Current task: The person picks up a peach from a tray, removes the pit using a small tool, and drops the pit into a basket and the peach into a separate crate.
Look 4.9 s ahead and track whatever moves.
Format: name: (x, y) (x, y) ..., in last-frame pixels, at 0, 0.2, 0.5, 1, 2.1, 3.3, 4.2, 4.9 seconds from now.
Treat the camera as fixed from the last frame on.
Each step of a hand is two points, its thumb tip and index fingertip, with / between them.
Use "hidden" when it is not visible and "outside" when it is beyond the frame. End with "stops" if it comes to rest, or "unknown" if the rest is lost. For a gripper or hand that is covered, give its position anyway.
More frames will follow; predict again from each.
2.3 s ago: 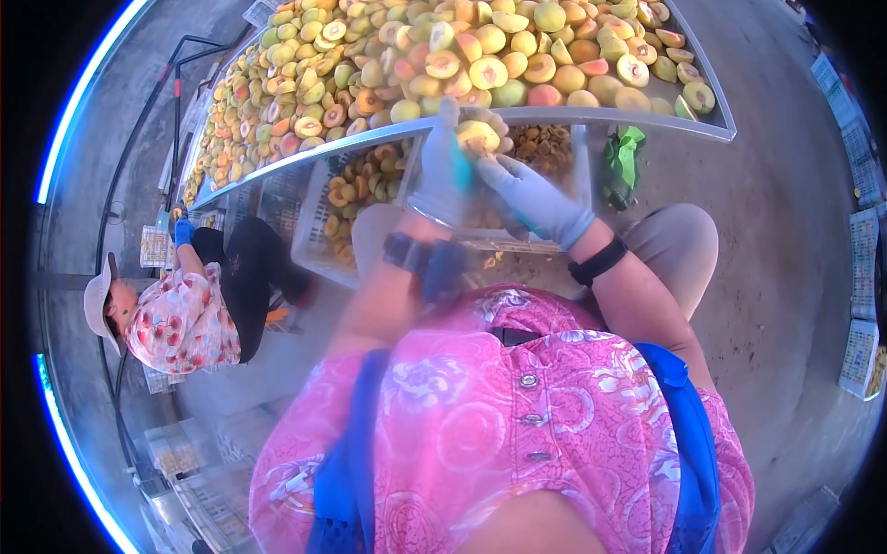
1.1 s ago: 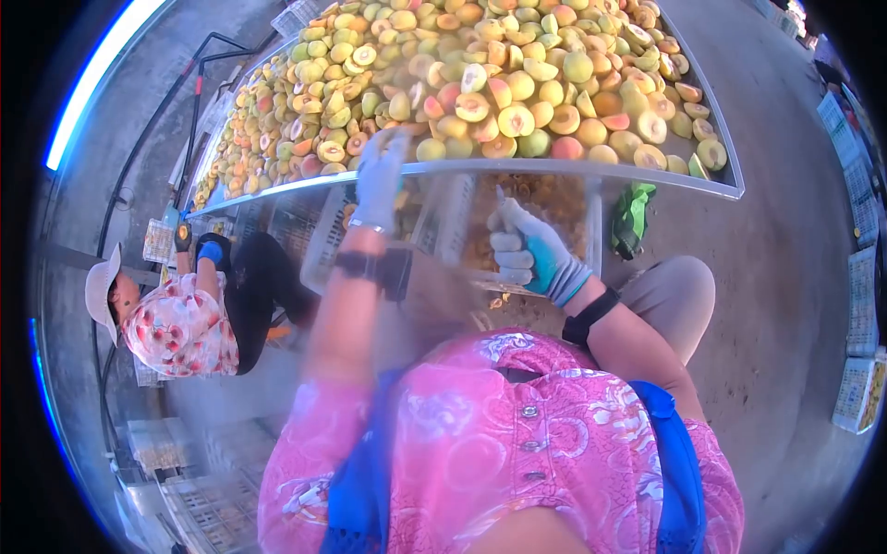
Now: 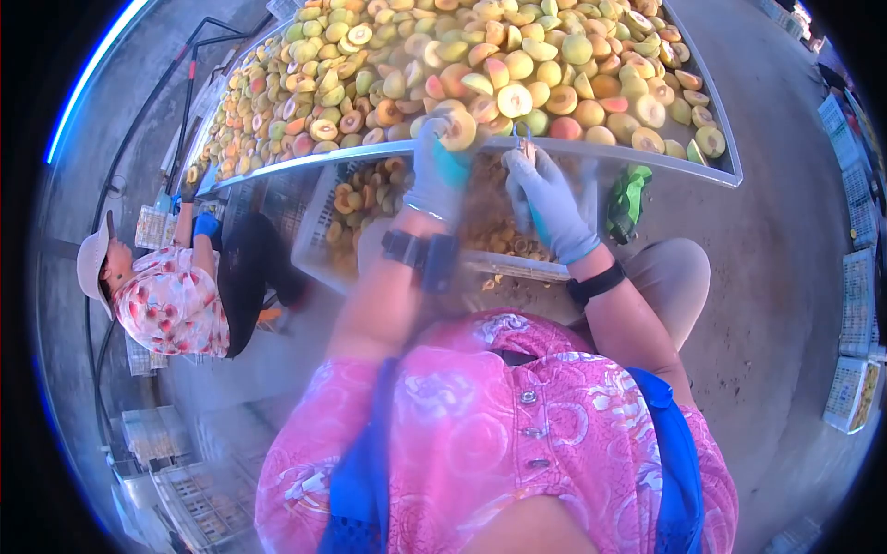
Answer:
small metal pitting tool: (523, 140) (533, 151) (525, 157) (502, 167) (494, 185) (495, 185) (498, 165) (500, 174)
yellow-orange peach half: (456, 129) (484, 157) (506, 172) (487, 161) (497, 173) hidden hidden hidden
yellow peach half: hidden hidden hidden hidden hidden hidden (474, 148) (495, 163)
left hand: (443, 119)/(455, 111) (472, 139)/(490, 131) (520, 167)/(530, 156) (466, 136)/(496, 137) (472, 125)/(505, 156) (394, 130)/(389, 121) (448, 133)/(482, 131) (474, 141)/(503, 144)
right hand: (514, 157)/(509, 163) (515, 162)/(518, 156) (518, 172)/(527, 153) (504, 180)/(497, 183) (503, 192)/(493, 212) (504, 189)/(485, 204) (500, 180)/(490, 194) (503, 184)/(489, 198)

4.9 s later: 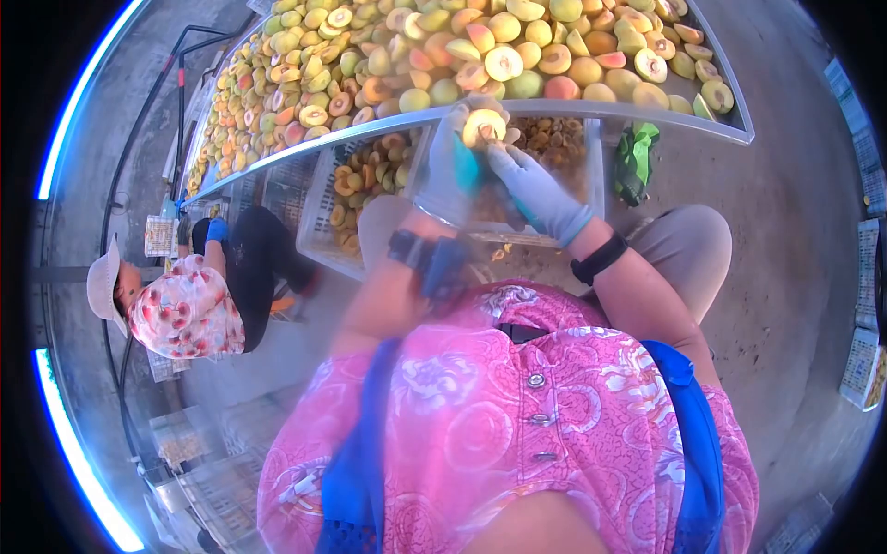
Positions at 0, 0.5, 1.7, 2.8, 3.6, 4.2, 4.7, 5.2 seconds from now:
small metal pitting tool: (489, 140) (477, 161) (494, 121) (493, 132) (496, 159) (478, 148) (477, 150) (473, 171)
yellow peach half: (484, 129) (481, 147) hidden hidden hidden hidden hidden hidden
pale yellow-green peach half: hidden hidden (462, 49) (481, 118) (480, 151) (475, 135) (479, 139) (480, 157)
left hand: (458, 108)/(491, 108) (454, 101)/(496, 138) (462, 61)/(460, 34) (458, 104)/(483, 97) (475, 112)/(499, 138) (437, 110)/(482, 119) (444, 104)/(493, 124) (453, 106)/(502, 148)
right hand: (493, 149)/(481, 165) (486, 166)/(477, 192) (505, 130)/(482, 154) (497, 145)/(496, 150) (488, 176)/(498, 169) (485, 152)/(471, 174) (485, 161)/(471, 188) (483, 177)/(476, 208)

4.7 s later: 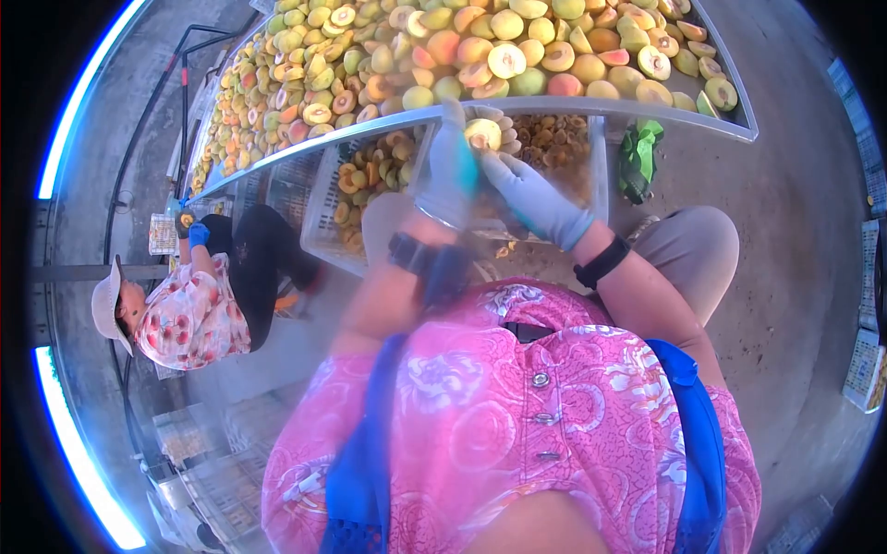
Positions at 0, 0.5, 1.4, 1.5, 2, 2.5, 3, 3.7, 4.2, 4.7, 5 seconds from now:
small metal pitting tool: (481, 147) (477, 168) (493, 142) (486, 144) (477, 138) (475, 134) (479, 138) (469, 168) (438, 186) (468, 161) (449, 158)
pale yellow-green peach half: (482, 136) (484, 154) (367, 149) hidden hidden hidden hidden hidden hidden hidden hidden
yellow peach half: hidden hidden hidden hidden hidden (459, 127) (470, 133) (466, 153) (438, 168) hidden hidden
left hand: (448, 101)/(496, 121) (456, 103)/(505, 145) (354, 117)/(364, 112) (379, 105)/(369, 102) (407, 87)/(398, 80) (432, 119)/(460, 101) (453, 121)/(473, 108) (428, 102)/(488, 133) (398, 124)/(460, 145) (356, 113)/(357, 102) (435, 48)/(411, 59)
right hand: (489, 158)/(475, 185) (487, 174)/(479, 205) (510, 147)/(484, 166) (506, 147)/(479, 166) (493, 146)/(475, 172) (484, 149)/(475, 168) (485, 150)/(475, 163) (482, 176)/(469, 206) (458, 183)/(455, 221) (482, 162)/(464, 186) (468, 157)/(447, 181)

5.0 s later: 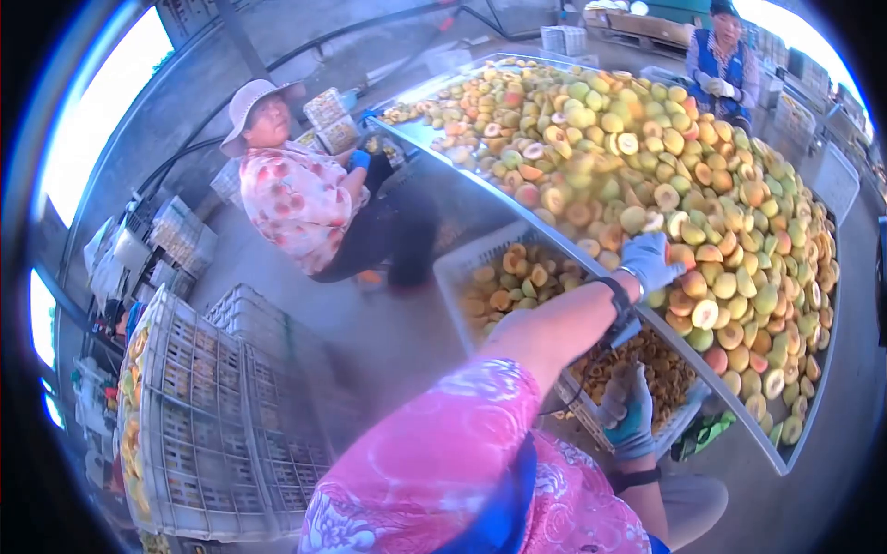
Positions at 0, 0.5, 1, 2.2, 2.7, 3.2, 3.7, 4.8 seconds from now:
small metal pitting tool: (633, 358) (621, 336) (608, 314) (607, 332) (605, 351) (628, 355) (664, 345) (663, 349)
orange peach half: hidden (641, 249) (588, 271) (611, 320) (613, 340) (583, 283) hidden hidden
large yellow-orange peach half: hidden hidden hidden hidden hidden hidden (686, 259) (655, 336)
left hand: (685, 270)/(662, 255) (645, 252)/(633, 233) (591, 268)/(600, 256) (607, 278)/(624, 308) (622, 298)/(618, 344) (577, 250)/(594, 259) (701, 273)/(679, 241) (649, 311)/(664, 315)
right hand: (641, 367)/(618, 372) (615, 339)/(598, 353) (607, 328)/(600, 322) (610, 344)/(590, 339) (612, 358)/(588, 368) (636, 364)/(617, 378) (666, 357)/(648, 363) (665, 359)/(643, 357)

